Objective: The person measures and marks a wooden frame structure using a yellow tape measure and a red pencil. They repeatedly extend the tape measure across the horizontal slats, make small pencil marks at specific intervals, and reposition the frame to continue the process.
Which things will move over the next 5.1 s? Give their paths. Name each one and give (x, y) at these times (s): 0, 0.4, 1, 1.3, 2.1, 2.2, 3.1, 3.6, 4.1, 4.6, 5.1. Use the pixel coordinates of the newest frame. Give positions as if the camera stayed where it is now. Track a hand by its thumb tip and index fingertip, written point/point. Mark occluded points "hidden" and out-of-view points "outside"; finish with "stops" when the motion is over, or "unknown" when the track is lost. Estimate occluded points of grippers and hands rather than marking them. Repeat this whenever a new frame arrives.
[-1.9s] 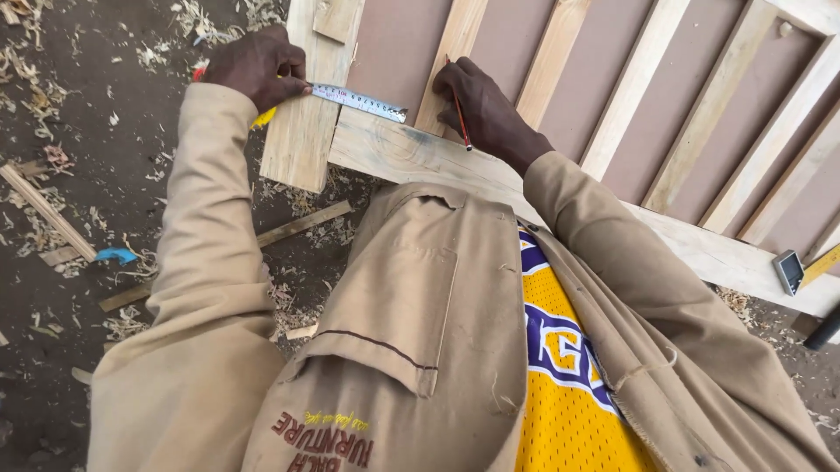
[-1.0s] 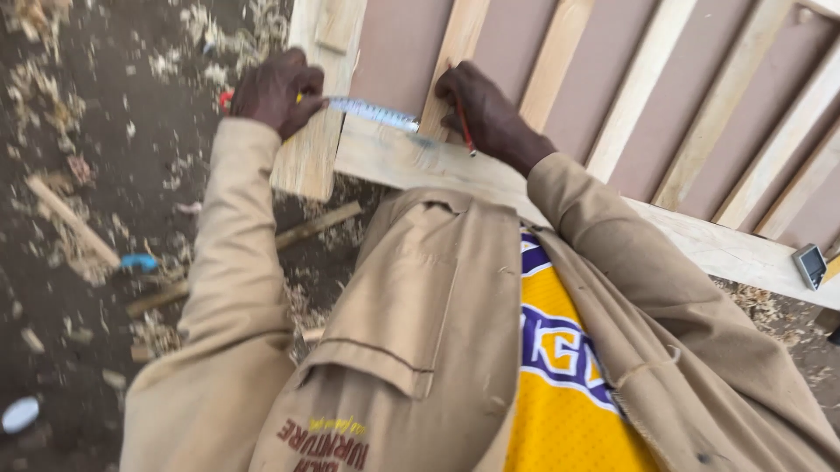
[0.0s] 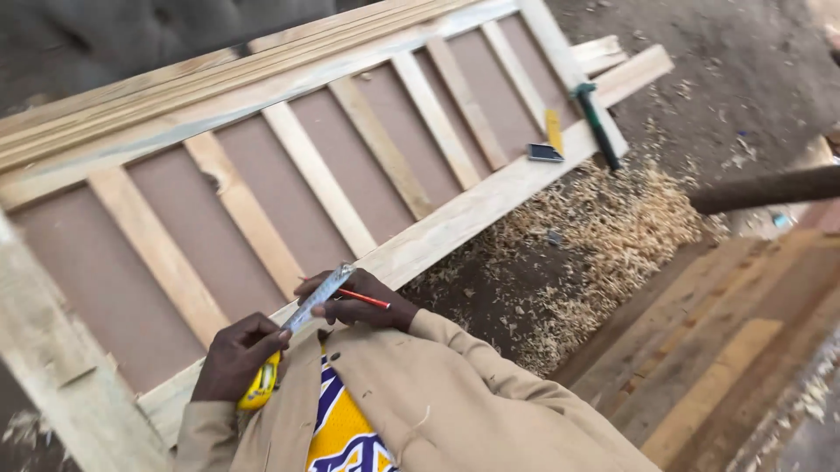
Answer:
yellow tape measure: (260, 382) (326, 348) (330, 333) (414, 310) (455, 286) (437, 294) (365, 349) (407, 310) (457, 289) (484, 265) (495, 209)
red pencil: (361, 298) (477, 281) (549, 201) (551, 170) (504, 185) (481, 176) (546, 135) (571, 123) (468, 65) (562, 80) (583, 109)
yellow and black try square: (550, 143) (550, 143) (550, 143) (553, 143) (494, 157) (467, 134) (402, 66) stops
green and black claw hammer: (595, 122) (595, 122) (595, 122) (595, 122) (595, 122) (595, 122) (595, 122) (582, 106) (463, 8) (470, 33) (470, 33)
left hand: (285, 336)/(281, 344) (349, 310)/(338, 319) (338, 317)/(333, 329) (414, 276)/(413, 292) (433, 257)/(439, 268) (416, 269)/(422, 280) (335, 321)/(342, 331) (378, 291)/(384, 297) (435, 269)/(443, 274) (473, 231)/(473, 239) (490, 179)/(488, 187)
right hand: (315, 308)/(302, 296) (447, 246)/(436, 248) (540, 184)/(544, 178) (547, 166)/(554, 140) (484, 183)/(484, 162) (465, 171)/(462, 151) (546, 117)/(555, 109) (577, 115)/(586, 117) (470, 33)/(475, 30) (540, 77)/(533, 70) (567, 89)/(572, 86)

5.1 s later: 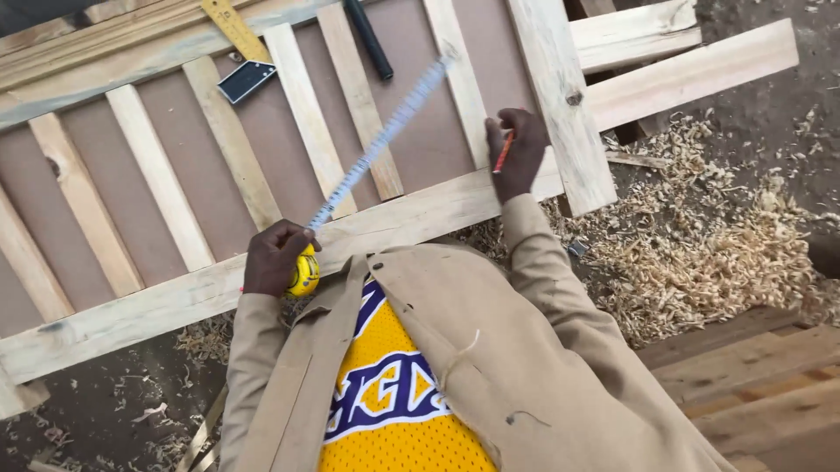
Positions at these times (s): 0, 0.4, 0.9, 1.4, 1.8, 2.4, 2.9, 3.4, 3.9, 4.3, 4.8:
yellow tape measure: (303, 271) (317, 294) (313, 310) (309, 306) (310, 307) (304, 296) (305, 318) (294, 286) (329, 256) (339, 286) (328, 271)
red pencil: (504, 151) (380, 94) (372, 45) outside (411, 95) (320, 16) (265, 26) (444, 111) (473, 139) (466, 133) (468, 129)
green and black claw hammer: (361, 26) outside outside outside outside outside outside stops
pale wooden slat: (458, 79) (458, 79) (458, 79) (458, 79) (458, 79) (458, 79) (458, 79) (458, 79) (455, 61) stops
left hand: (310, 232)/(313, 239) (306, 259)/(313, 262) (294, 279)/(304, 288) (290, 273)/(300, 284) (290, 280)/(301, 284) (283, 266)/(290, 274) (280, 293)/(294, 300) (284, 262)/(295, 269) (328, 213)/(334, 224) (338, 250)/(343, 259) (327, 235)/(333, 246)
right hand: (485, 117)/(495, 114) (373, 78)/(379, 60) (346, 46)/(360, 51) outside (399, 75)/(405, 65) outside outside (431, 81)/(439, 69) (454, 124)/(481, 109) (449, 125)/(482, 115) (455, 126)/(485, 117)

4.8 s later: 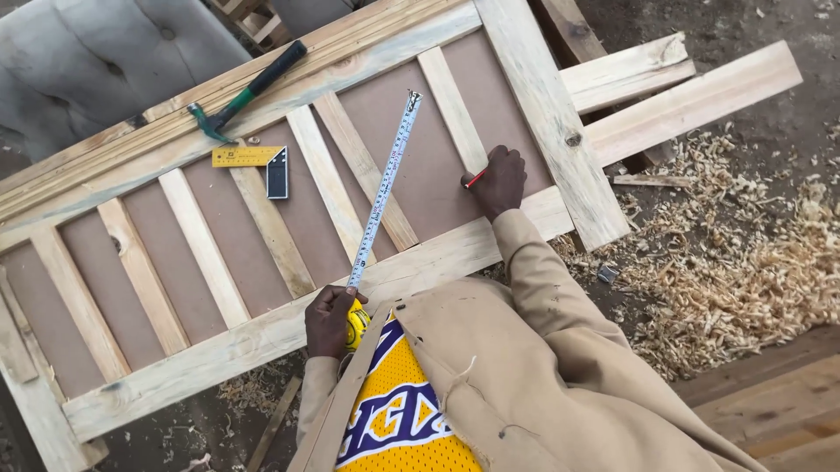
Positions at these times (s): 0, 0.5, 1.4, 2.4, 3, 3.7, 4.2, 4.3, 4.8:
yellow tape measure: (356, 323) (351, 308) (355, 300) (452, 245) (463, 253) (470, 257) (470, 249) (467, 254) (466, 259)
red pencil: (478, 176) (468, 197) (547, 194) (561, 185) (564, 183) (605, 161) (601, 155) (593, 161) (562, 182)
pale wooden slat: (455, 118) (455, 121) (467, 177) stops
left hand: (353, 289)/(359, 298) (348, 274)/(355, 282) (366, 265)/(368, 271) (463, 213)/(453, 221) (467, 219)/(463, 227) (476, 221)/(471, 225) (479, 212)/(471, 217) (477, 214)/(470, 220) (475, 219)/(470, 224)
right hand: (465, 175)/(492, 163) (482, 194)/(495, 173) (529, 159)/(534, 154) (542, 168)/(541, 162) (543, 165)/(540, 158) (573, 146)/(555, 148) (563, 152)/(564, 152) (557, 157)/(559, 158) (534, 186)/(532, 183)

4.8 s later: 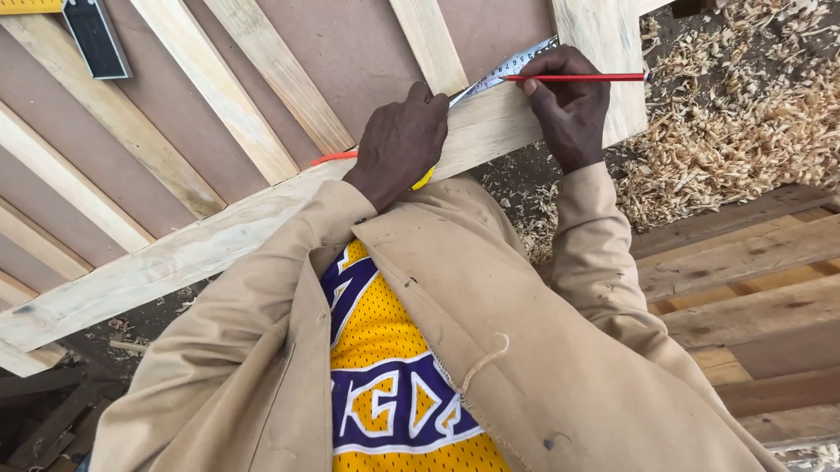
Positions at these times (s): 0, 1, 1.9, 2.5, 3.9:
right hand: (530, 79)/(527, 74) (519, 84)/(518, 84) (518, 86)/(513, 87) stops

